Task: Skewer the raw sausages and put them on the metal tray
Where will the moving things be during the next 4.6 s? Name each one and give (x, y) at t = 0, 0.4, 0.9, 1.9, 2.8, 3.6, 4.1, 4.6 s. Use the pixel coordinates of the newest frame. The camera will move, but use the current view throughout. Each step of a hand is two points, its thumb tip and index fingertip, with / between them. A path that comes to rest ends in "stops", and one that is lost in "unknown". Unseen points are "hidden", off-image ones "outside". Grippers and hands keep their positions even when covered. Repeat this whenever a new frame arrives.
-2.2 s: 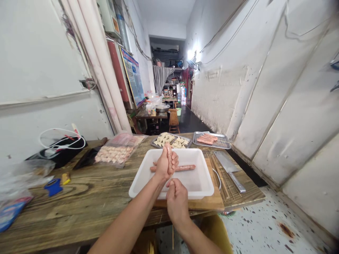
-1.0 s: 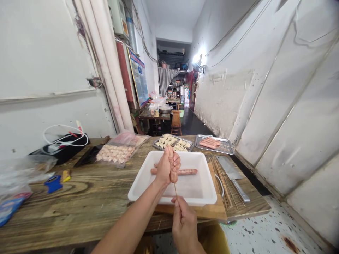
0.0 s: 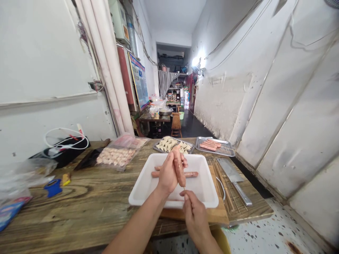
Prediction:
raw pink sausage: (179, 167) (182, 165) (178, 165) (182, 171) (184, 173) (180, 179) stops
bamboo skewer: (184, 190) (186, 189) (184, 187) (185, 193) (185, 194) (183, 203) (184, 206) (185, 208)
left hand: (175, 151)/(180, 152) (178, 151)/(183, 148) (176, 148)/(178, 149) (183, 154)/(184, 153) (186, 157)/(187, 157) (175, 157)/(182, 158) stops
right hand: (185, 195)/(180, 200) (187, 191)/(183, 198) (184, 194)/(179, 199) (186, 197)/(181, 205) (186, 192)/(182, 203) (184, 206)/(178, 216) (185, 211)/(178, 221) (186, 215)/(180, 227)

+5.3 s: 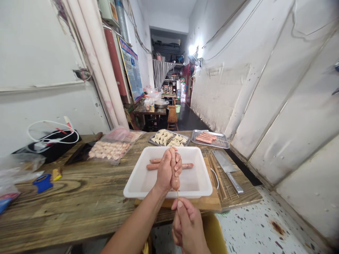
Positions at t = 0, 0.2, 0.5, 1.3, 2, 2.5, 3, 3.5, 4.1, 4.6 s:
raw pink sausage: (174, 170) (174, 170) (174, 170) (176, 170) (168, 165) (166, 163) (167, 165) (167, 165) (175, 158) (182, 158)
bamboo skewer: (177, 195) (177, 195) (176, 193) (178, 192) (180, 193) (175, 188) (173, 187) (173, 186) (188, 175) (197, 175)
left hand: (170, 149)/(176, 151) (169, 149)/(176, 151) (170, 150)/(176, 151) (173, 151)/(179, 153) (163, 147)/(167, 150) (159, 146)/(167, 146) (162, 146)/(169, 151) (161, 147)/(168, 151) (167, 146)/(170, 148) (167, 145)/(175, 150)
right hand: (179, 199)/(173, 211) (178, 198)/(172, 209) (178, 195)/(172, 205) (180, 188)/(174, 200) (183, 203)/(180, 214) (176, 196)/(171, 202) (174, 194)/(166, 198) (175, 189)/(168, 195) (192, 181)/(187, 186) (201, 179)/(197, 185)

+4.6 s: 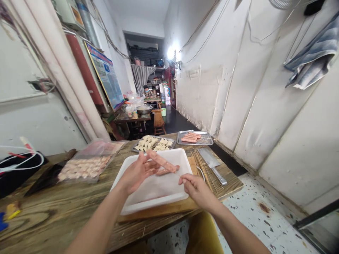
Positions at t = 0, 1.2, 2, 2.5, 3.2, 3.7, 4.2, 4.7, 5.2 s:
raw pink sausage: (162, 162) (193, 135) stops
bamboo skewer: (180, 176) (203, 137) hidden hidden hidden hidden hidden hidden hidden
raw pink sausage: (166, 171) (166, 171) (166, 171) (166, 171) (166, 174) (146, 155) (144, 162) (140, 164) (140, 166)
bamboo skewer: hidden hidden hidden hidden (204, 173) (177, 199) (158, 207) (154, 202) (153, 203)
right hand: (183, 179)/(180, 185) (205, 138)/(206, 136) (209, 177)/(211, 180) (208, 176)/(210, 173) (208, 195)/(209, 194) (176, 215)/(171, 210) (166, 220)/(161, 220) (162, 218)/(155, 206) (160, 217)/(153, 205)

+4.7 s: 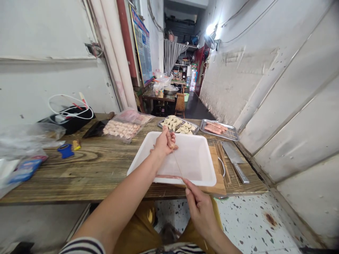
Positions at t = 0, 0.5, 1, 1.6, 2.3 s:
bamboo skewer: (181, 175) (180, 175) (180, 174) (178, 179) (173, 176)
right hand: (188, 191)/(181, 178) (186, 189)/(180, 177) (185, 188)/(179, 177) (180, 187)/(172, 187) (174, 180)/(166, 183)

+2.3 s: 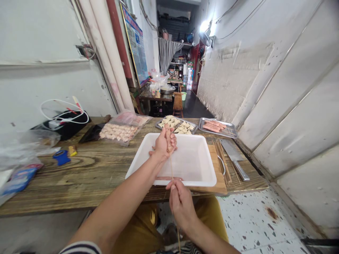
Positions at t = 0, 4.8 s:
bamboo skewer: (173, 179) (189, 200)
left hand: (166, 127)/(172, 130) (171, 128)/(178, 134)
right hand: (173, 183)/(166, 186) (178, 161)/(176, 163)

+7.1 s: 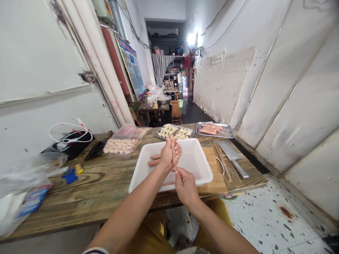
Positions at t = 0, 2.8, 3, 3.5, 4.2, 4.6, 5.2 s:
bamboo skewer: (187, 210) (178, 176) (179, 175) (178, 173) (178, 170) (181, 167) (176, 173)
right hand: (177, 170)/(169, 173) (178, 179)/(171, 181) (181, 179)/(174, 183) (179, 176)/(172, 182) (179, 172)/(172, 177) (182, 170)/(175, 175) (179, 177)/(172, 182)

